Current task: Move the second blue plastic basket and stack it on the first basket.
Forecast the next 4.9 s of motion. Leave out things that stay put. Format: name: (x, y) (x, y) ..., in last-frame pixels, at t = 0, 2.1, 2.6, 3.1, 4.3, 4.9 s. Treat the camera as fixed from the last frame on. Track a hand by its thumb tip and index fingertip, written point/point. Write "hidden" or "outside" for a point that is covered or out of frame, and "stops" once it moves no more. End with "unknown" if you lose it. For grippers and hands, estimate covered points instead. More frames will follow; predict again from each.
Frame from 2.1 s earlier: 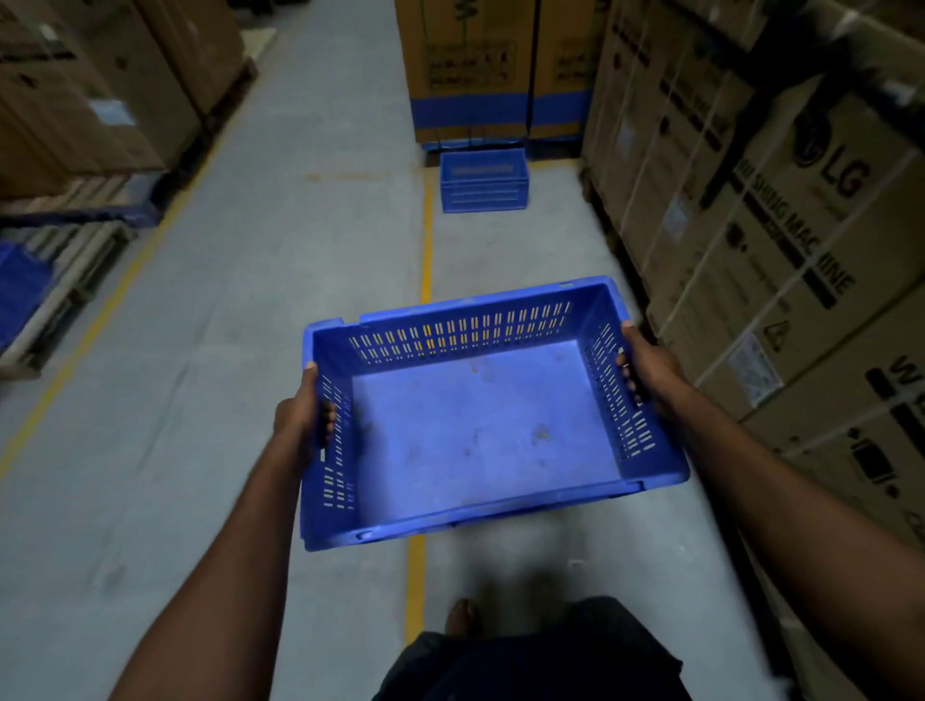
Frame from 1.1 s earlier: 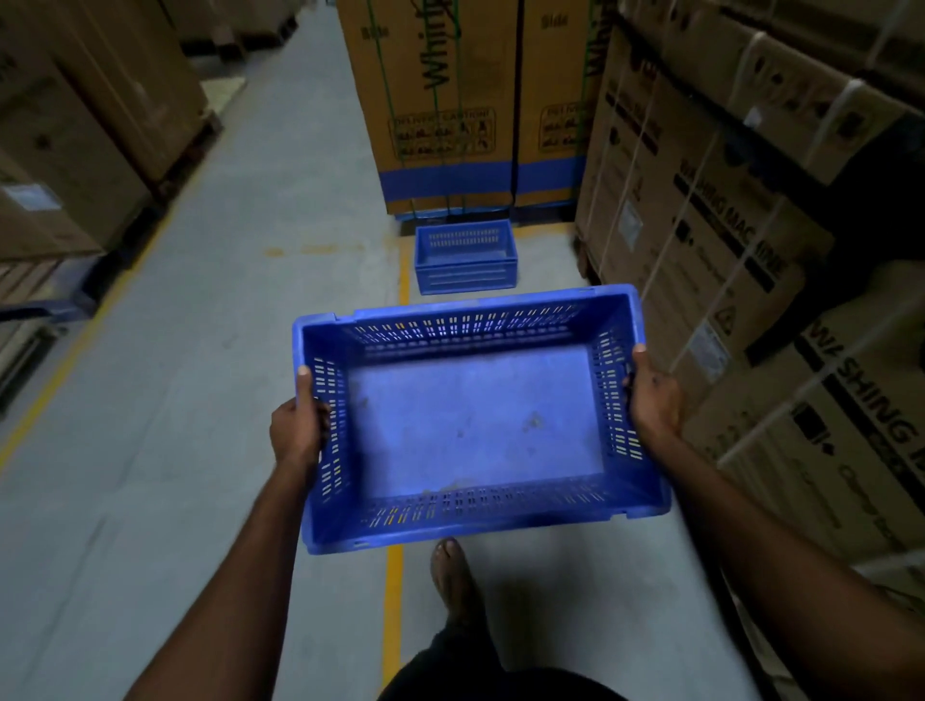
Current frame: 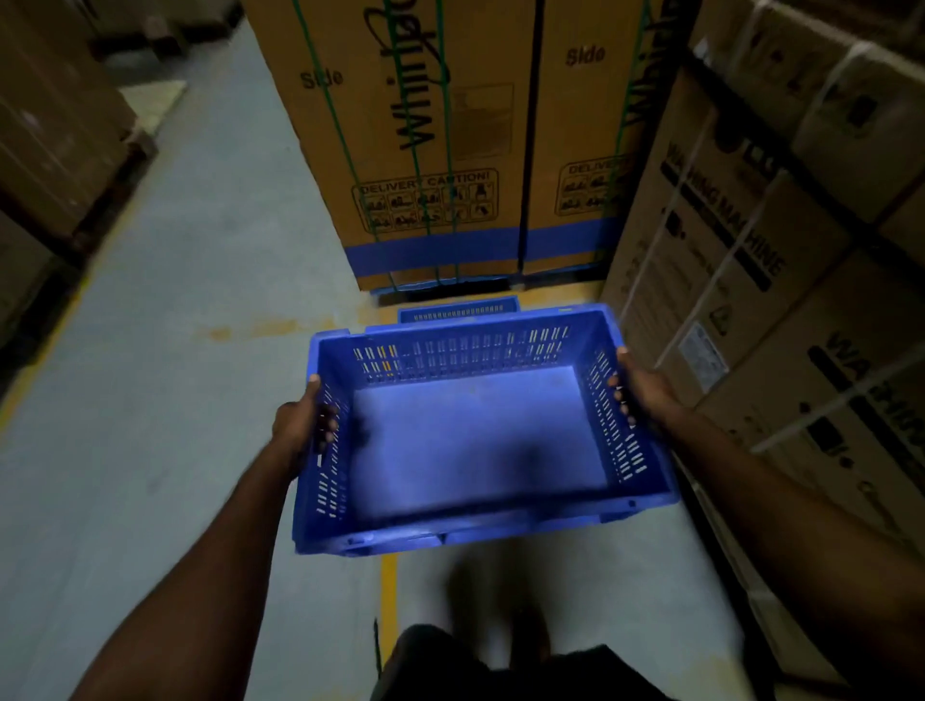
blue plastic basket with solid bottom: (474, 431) (458, 308) (461, 310) stops
right hand: (616, 344)/(611, 381) (516, 277)/(521, 281) (520, 283)/(524, 286) (505, 298)/(511, 289) (484, 338)/(483, 333) (485, 340)/(486, 331)

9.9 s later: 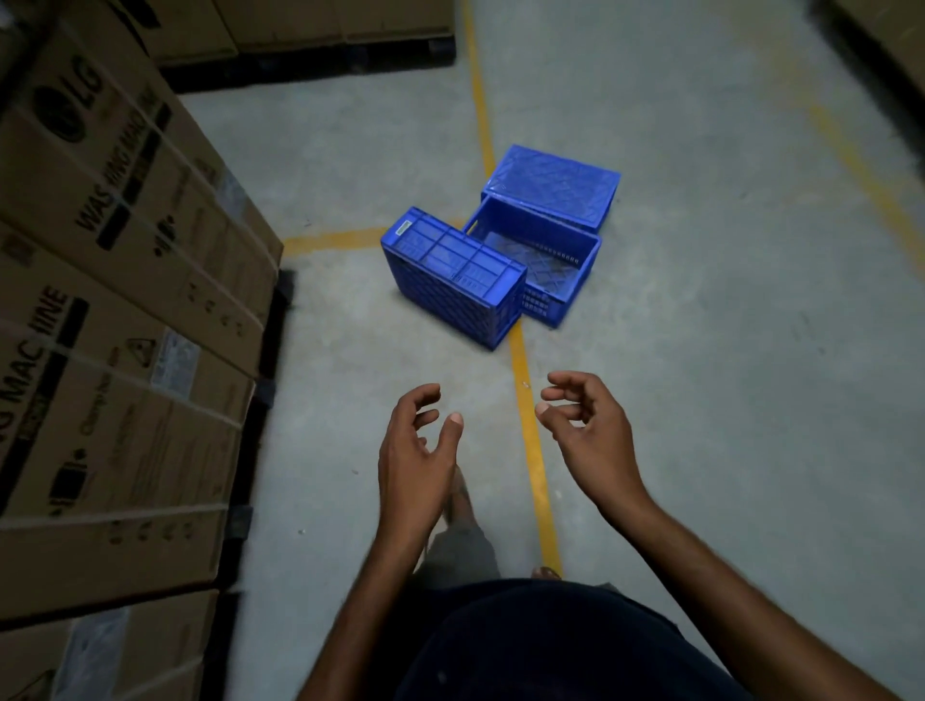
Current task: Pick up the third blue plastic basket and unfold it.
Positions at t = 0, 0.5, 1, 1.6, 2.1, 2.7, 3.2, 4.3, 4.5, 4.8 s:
blue plastic basket with lattice bottom: (452, 276) (452, 276) (452, 276) (448, 275) (446, 276) (443, 296) (425, 289) (376, 267) (372, 247) (385, 223)
left hand: (455, 415)/(441, 387) (410, 242)/(404, 223) (447, 197)/(442, 187) (450, 250)/(447, 245) (458, 271)/(453, 268) (423, 246)/(422, 245) (380, 215)/(371, 216) (388, 213)/(383, 223) (380, 185)/(377, 201) (370, 124)/(366, 148)
right hand: (541, 406)/(550, 381) (501, 247)/(508, 227) (505, 209)/(507, 199) (505, 260)/(513, 254) (503, 262)/(509, 271) (454, 230)/(460, 235) (420, 209)/(421, 221) (397, 182)/(393, 176) (394, 156)/(389, 153) (423, 149)/(419, 149)

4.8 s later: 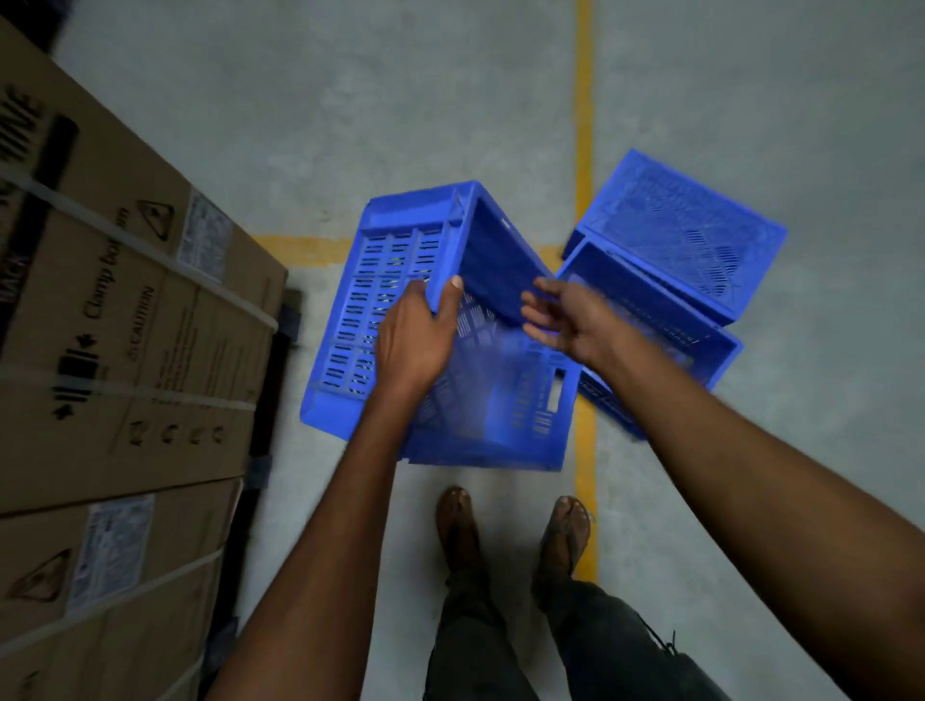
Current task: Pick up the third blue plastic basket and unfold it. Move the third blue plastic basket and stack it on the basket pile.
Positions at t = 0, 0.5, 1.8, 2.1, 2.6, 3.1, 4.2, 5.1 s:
blue plastic basket with lattice bottom: (441, 340) (469, 325) (434, 406) (422, 449) (426, 531) outside outside hidden
left hand: (451, 273)/(434, 304) (504, 212)/(459, 285) (156, 240)/(188, 340) (134, 344)/(165, 437) (79, 561)/(164, 631) outside unknown
right hand: (536, 285)/(531, 286) (645, 401)/(642, 406) (702, 322)/(667, 380) (646, 315)/(637, 382) (594, 302)/(611, 363) (461, 470)/(495, 487) unknown

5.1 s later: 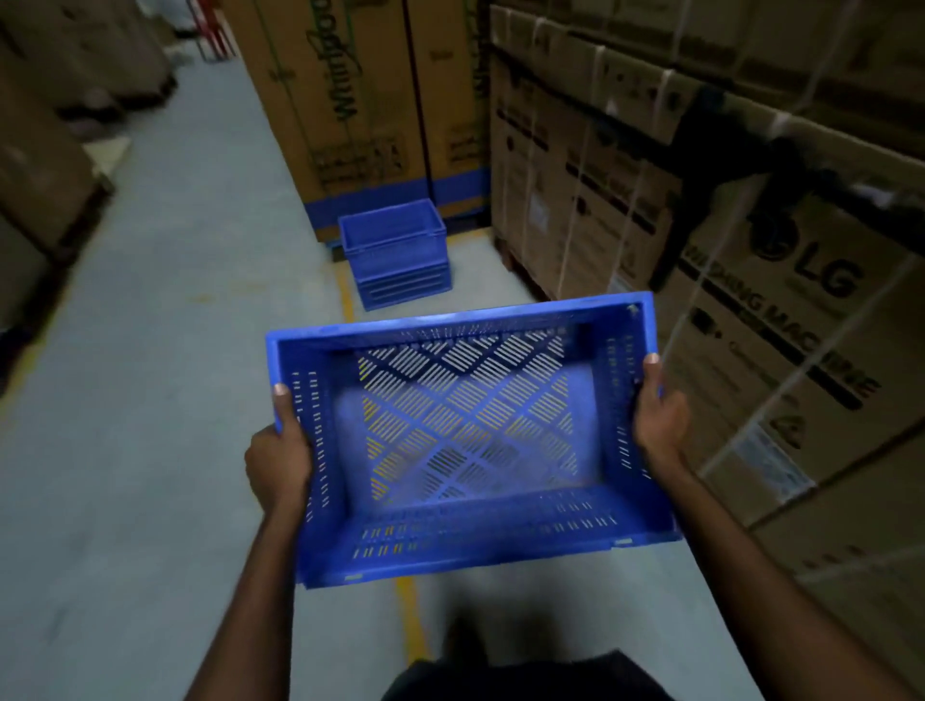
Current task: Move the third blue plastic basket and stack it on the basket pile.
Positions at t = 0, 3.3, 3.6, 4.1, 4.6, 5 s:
blue plastic basket with lattice bottom: (470, 434) (385, 212) stops
left hand: (267, 372)/(302, 429) (329, 179)/(327, 199) (342, 192)/(331, 190) (359, 202)/(355, 205) (354, 206)/(354, 207) (355, 208)/(355, 210)
right hand: (644, 343)/(622, 392) (417, 167)/(430, 167) (402, 183)/(408, 180) (391, 203)/(396, 201) stops

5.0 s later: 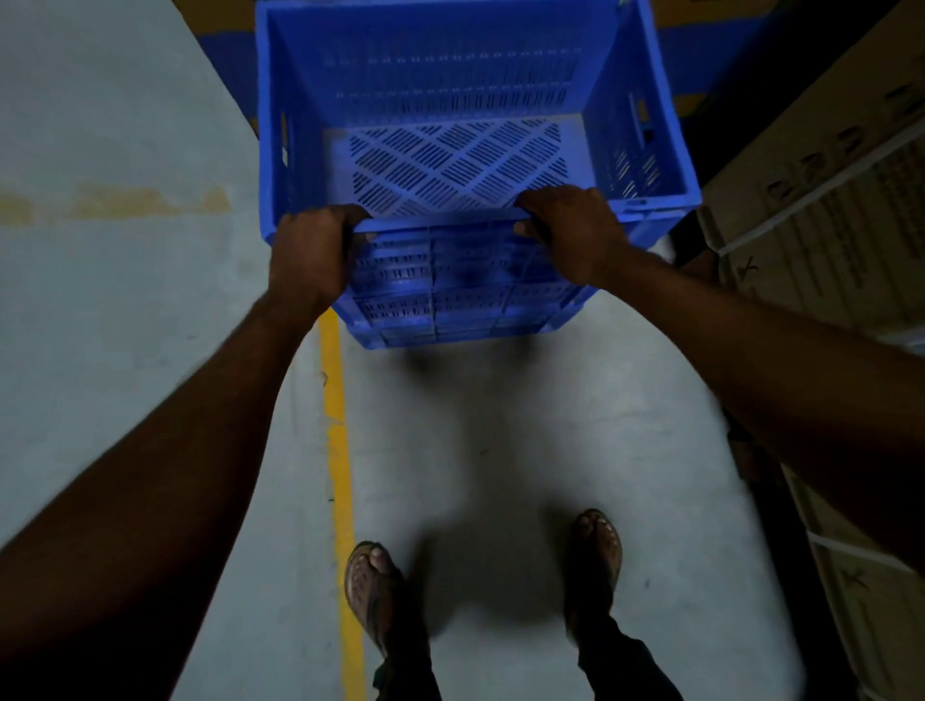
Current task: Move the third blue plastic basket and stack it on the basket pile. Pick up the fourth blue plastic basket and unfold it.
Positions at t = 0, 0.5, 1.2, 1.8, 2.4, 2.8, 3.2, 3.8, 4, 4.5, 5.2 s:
left hand: (367, 228)/(366, 224) (371, 238)/(350, 231) (300, 216)/(252, 160) (272, 214)/(221, 154) unknown
right hand: (519, 220)/(523, 212) (524, 219)/(541, 219) (591, 183)/(599, 175) (626, 189)/(638, 170) unknown

